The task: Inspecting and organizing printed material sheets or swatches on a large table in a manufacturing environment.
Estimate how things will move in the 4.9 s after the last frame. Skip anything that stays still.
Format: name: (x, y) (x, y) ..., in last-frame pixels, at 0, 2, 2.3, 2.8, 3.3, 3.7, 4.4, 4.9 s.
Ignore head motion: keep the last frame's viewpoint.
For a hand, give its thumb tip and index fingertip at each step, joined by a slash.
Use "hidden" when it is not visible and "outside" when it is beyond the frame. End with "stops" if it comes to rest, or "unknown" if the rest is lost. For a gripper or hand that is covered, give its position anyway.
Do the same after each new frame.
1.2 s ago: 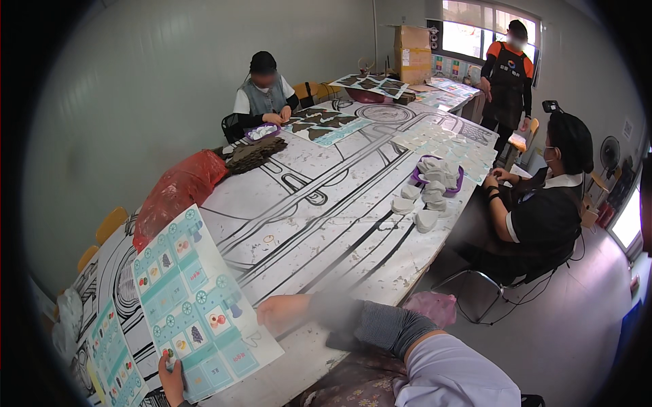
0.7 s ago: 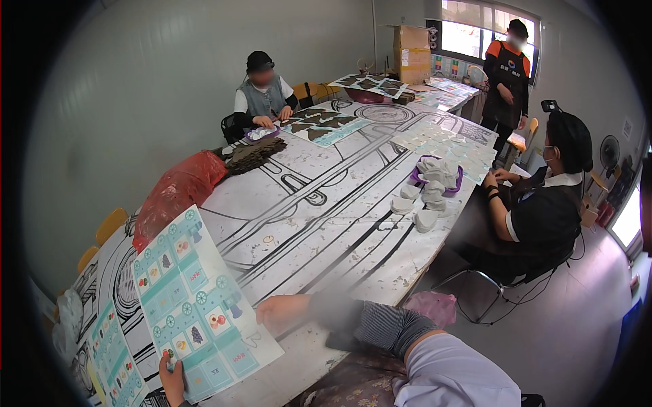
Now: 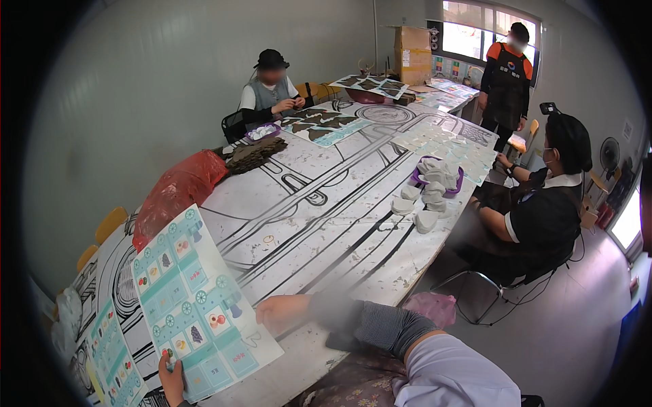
left hand: (178, 364)/(166, 354) (178, 364)/(166, 354) (178, 364)/(166, 354) (178, 364)/(167, 354) (178, 364)/(166, 354) (178, 364)/(166, 355) (158, 362)/(153, 362) (159, 358)/(159, 358)
right hand: (272, 321)/(263, 324) (273, 321)/(264, 324) (273, 321)/(263, 325) (273, 321)/(263, 325) (273, 320)/(264, 325) (272, 321)/(264, 325) (271, 315)/(258, 309) (260, 303)/(251, 296)

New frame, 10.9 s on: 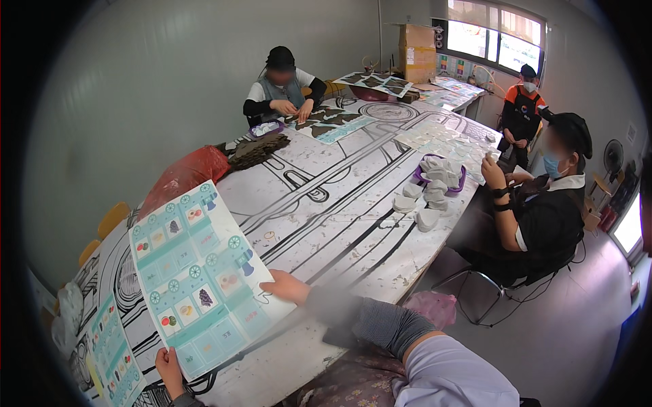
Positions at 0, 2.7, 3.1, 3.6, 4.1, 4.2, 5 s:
left hand: (171, 348)/(172, 354) (180, 332)/(170, 323) (185, 334)/(178, 325) stops

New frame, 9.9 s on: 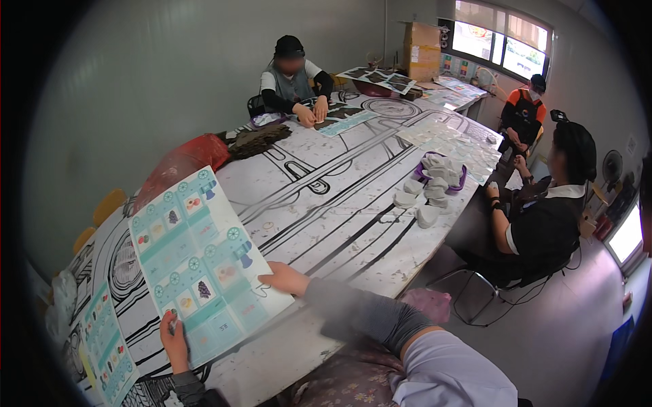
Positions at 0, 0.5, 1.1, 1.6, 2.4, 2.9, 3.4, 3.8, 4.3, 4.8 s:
teal fruit-train printed sheet: (200, 264) (200, 263) (200, 263) (199, 262) (200, 262) (200, 262) (199, 262) (196, 263) (187, 265) (181, 237)
left hand: (177, 324)/(173, 316) (178, 325)/(174, 317) (178, 324)/(174, 316) (178, 324)/(173, 315) (179, 325)/(175, 317) (179, 324)/(174, 316) (181, 324)/(176, 317) (180, 325)/(174, 315) (165, 328)/(169, 322) (173, 322)/(174, 302)

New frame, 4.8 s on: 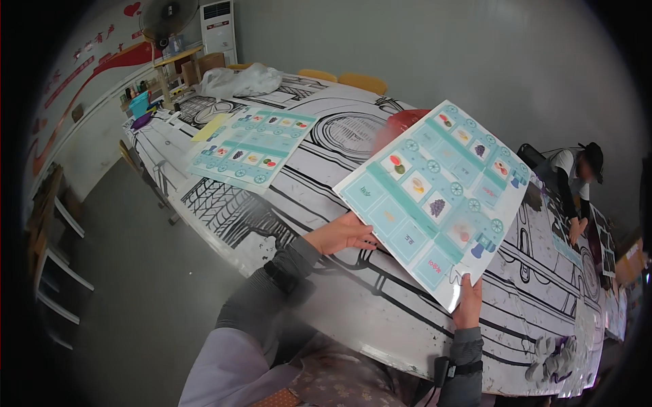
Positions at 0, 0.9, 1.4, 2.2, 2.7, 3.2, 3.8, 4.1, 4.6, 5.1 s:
teal fruit-train printed sheet: (446, 189) (358, 137) (361, 138) (380, 153) (381, 154) (405, 151) (460, 245) (462, 249) (478, 266) (476, 262)
left hand: (372, 224)/(381, 211) (311, 184)/(315, 177) (315, 186)/(317, 175) (330, 192)/(334, 186) (331, 194)/(334, 189) (337, 196)/(343, 191) (388, 281)/(395, 277) (395, 292)/(401, 289) (412, 352)/(421, 344) (368, 303)/(386, 288)
right hand: (467, 275)/(467, 265) (444, 278)/(432, 280) (443, 279)/(434, 280) (436, 283)/(431, 283) (434, 283)/(430, 284) (441, 276)/(437, 276) (503, 290)/(498, 280) (497, 319)/(495, 307) (502, 336)/(502, 330) (518, 328)/(522, 323)

